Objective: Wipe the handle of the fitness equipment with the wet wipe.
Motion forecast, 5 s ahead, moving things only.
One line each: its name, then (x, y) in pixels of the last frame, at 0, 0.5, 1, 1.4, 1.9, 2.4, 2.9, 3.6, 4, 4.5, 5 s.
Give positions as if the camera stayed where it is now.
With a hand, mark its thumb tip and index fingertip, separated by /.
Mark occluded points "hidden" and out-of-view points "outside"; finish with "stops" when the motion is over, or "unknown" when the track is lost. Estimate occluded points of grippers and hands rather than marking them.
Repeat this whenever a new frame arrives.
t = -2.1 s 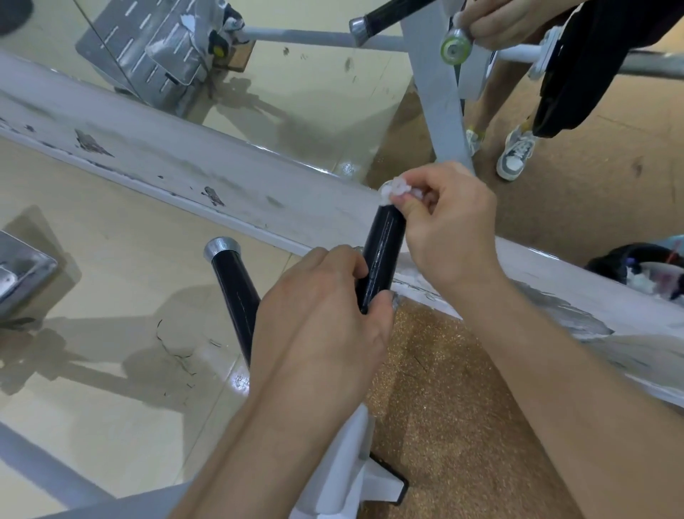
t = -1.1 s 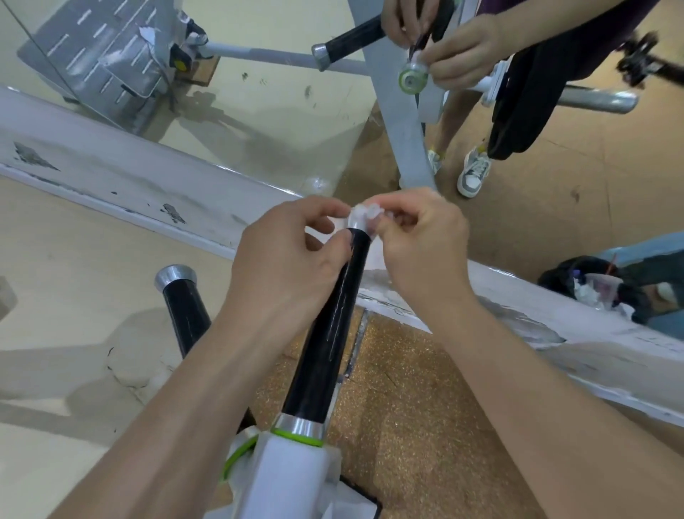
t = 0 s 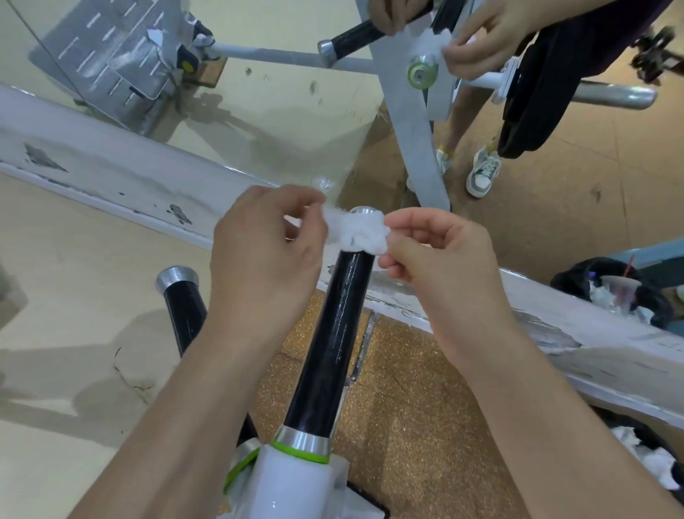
white wet wipe: (360, 231) (341, 244) (353, 242) (335, 254) (326, 269) (313, 299) (305, 331) (302, 353) (285, 406) (290, 395) (356, 441)
left hand: (325, 204)/(341, 197) (348, 222)/(344, 232) (364, 241)/(361, 241) (345, 241)/(344, 235) (344, 244)/(345, 242) (333, 271)/(328, 280) (319, 308)/(317, 306) (309, 323)/(311, 335) (291, 369)/(293, 380) (308, 388)/(318, 399) (340, 451)/(342, 430)
right hand: (389, 237)/(382, 221) (387, 246)/(372, 233) (382, 256)/(371, 234) (380, 256)/(369, 228) (382, 275)/(357, 236) (332, 324)/(349, 250) (328, 349)/(357, 237) (334, 347)/(348, 273) (337, 356)/(338, 286) (341, 396)/(339, 327) (359, 467)/(351, 429)

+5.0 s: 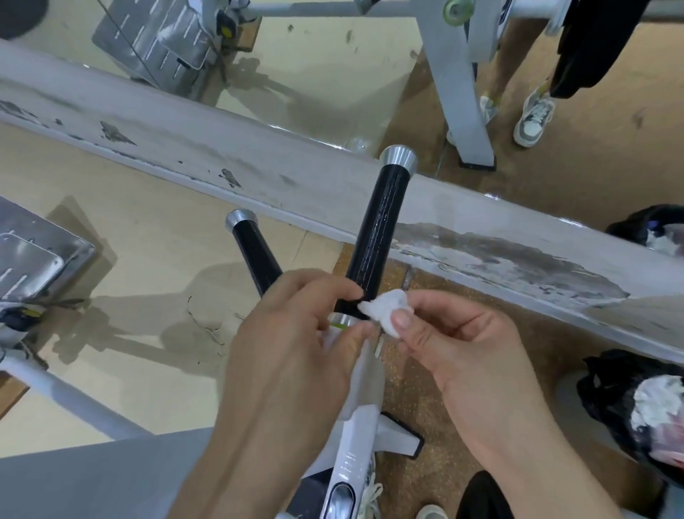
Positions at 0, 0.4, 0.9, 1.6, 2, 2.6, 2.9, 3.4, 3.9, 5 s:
white wet wipe: (386, 309) (389, 289) (383, 320) (395, 271) (396, 267) (398, 233) (398, 235) (411, 182) (419, 165) (421, 211)
left hand: (374, 318)/(376, 300) (357, 312)/(362, 299) (357, 305)/(364, 294) (383, 286)/(371, 245) (382, 260)/(380, 236) (385, 258)/(386, 229) (391, 253)/(402, 206) (385, 250)/(394, 205) (384, 249)/(390, 205) (384, 242)/(391, 214)
right hand: (388, 324)/(382, 304) (380, 301)/(374, 285) (373, 327)/(372, 306) (379, 286)/(390, 282) (380, 281)/(382, 264) (390, 241)/(407, 227) (391, 250)/(403, 240) (415, 188)/(423, 177) (423, 170)/(423, 164) (413, 218)/(411, 202)

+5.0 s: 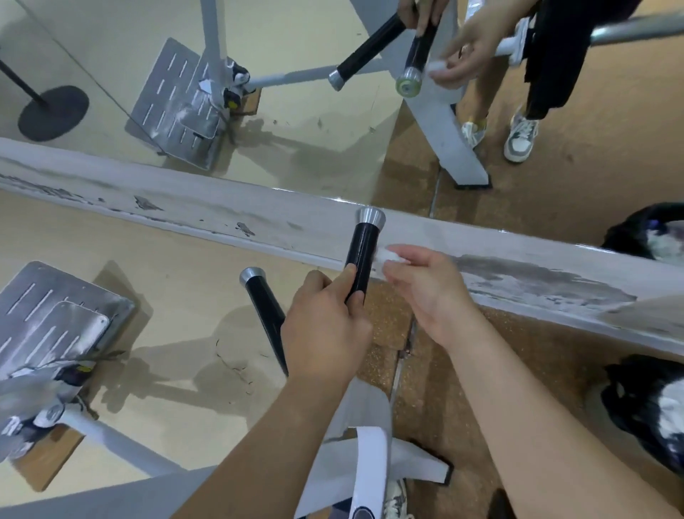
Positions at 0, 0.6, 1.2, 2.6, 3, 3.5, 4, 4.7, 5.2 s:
white wet wipe: (388, 258) (375, 252) (350, 271) (243, 377) (270, 377) (268, 363) (271, 366) (261, 341) (263, 311)
left hand: (356, 290)/(361, 266) (348, 280)/(349, 256) (352, 274)/(349, 264) (262, 376)/(272, 383) (266, 378)/(266, 367) (275, 352)/(275, 353) (284, 351)/(282, 351) (277, 329)/(269, 333) (258, 304)/(256, 306)
right hand: (382, 265)/(380, 251) (366, 234)/(376, 248) (353, 280)/(347, 287) (238, 366)/(233, 353) (275, 371)/(271, 373) (291, 360)/(271, 356) (281, 356)/(259, 340) (269, 351)/(257, 339) (264, 341)/(267, 326)

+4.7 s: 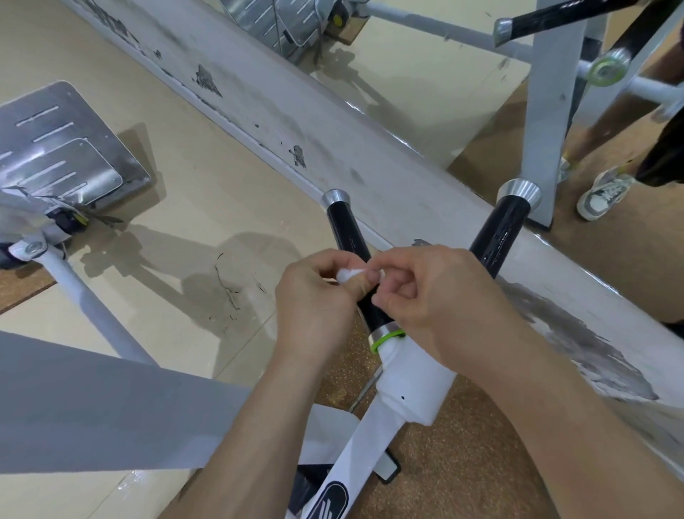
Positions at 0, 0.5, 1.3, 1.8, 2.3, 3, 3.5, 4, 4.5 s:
white wet wipe: (354, 275) (362, 243) (341, 220) (345, 195) (360, 205) (333, 197) (326, 226) (337, 260) (335, 256)
left hand: (378, 270)/(370, 270) (358, 232)/(359, 232) (354, 217)/(350, 210) (343, 193)/(344, 187) (352, 186)/(354, 198) (336, 202)/(326, 210) (328, 210)/(322, 211) (336, 251)/(331, 237) (329, 246)/(335, 240)
right hand: (370, 290)/(359, 271) (357, 276)/(364, 262) (349, 220)/(351, 214) (361, 204)/(343, 178) (368, 190)/(361, 166) (357, 192)/(332, 183) (363, 243)/(345, 229) (376, 240)/(355, 244) (368, 236)/(352, 241)

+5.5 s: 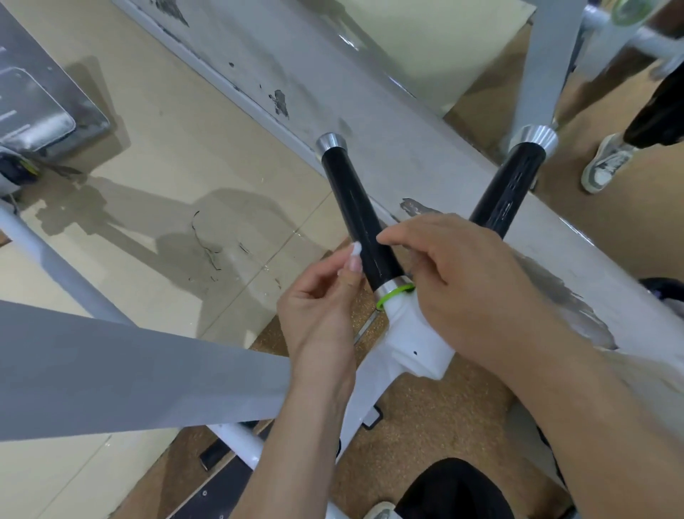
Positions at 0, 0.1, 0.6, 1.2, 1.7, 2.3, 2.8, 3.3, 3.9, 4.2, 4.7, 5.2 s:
white wet wipe: (356, 249) (365, 273) (346, 257) (408, 261) (398, 235) (401, 251) (378, 192) (364, 168) (354, 154) (354, 151) (351, 152) (314, 149)
left hand: (362, 260)/(359, 248) (366, 287)/(366, 272) (354, 252)/(357, 246) (404, 272)/(415, 229) (389, 255)/(390, 248) (389, 249)/(358, 243) (394, 242)/(362, 234) (386, 219)/(361, 212) (370, 194)/(355, 161) (369, 197)/(340, 163) (338, 157)/(341, 139) (313, 137)/(312, 128)
right hand: (411, 252)/(378, 237) (410, 255)/(380, 241) (408, 255)/(373, 238) (392, 265)/(388, 229) (385, 240)/(379, 225) (396, 241)/(395, 236) (374, 200)/(367, 193) (363, 174)/(358, 169) (362, 157)/(358, 154) (356, 164)/(350, 150) (357, 168)/(347, 162) (355, 140)/(336, 124)

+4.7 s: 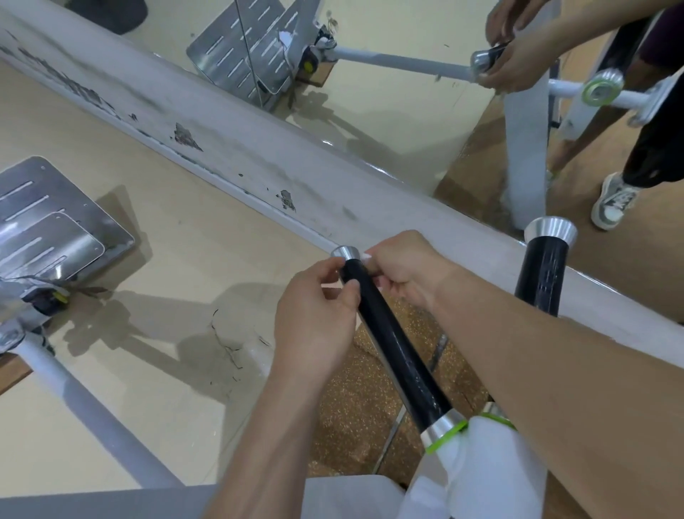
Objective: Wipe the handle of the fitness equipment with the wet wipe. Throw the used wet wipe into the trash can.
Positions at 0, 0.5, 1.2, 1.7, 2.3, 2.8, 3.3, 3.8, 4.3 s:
white wet wipe: (364, 258) (330, 265) (328, 281) (355, 336) (420, 511) hidden hidden hidden hidden
left hand: (355, 275)/(356, 257) (326, 254)/(325, 248) (342, 278)/(336, 272) (361, 330)/(365, 325) (418, 482)/(444, 495) unknown
right hand: (374, 273)/(362, 267) (368, 249)/(347, 237) (360, 252)/(347, 247) (370, 257)/(352, 253) (497, 426)/(454, 399) unknown

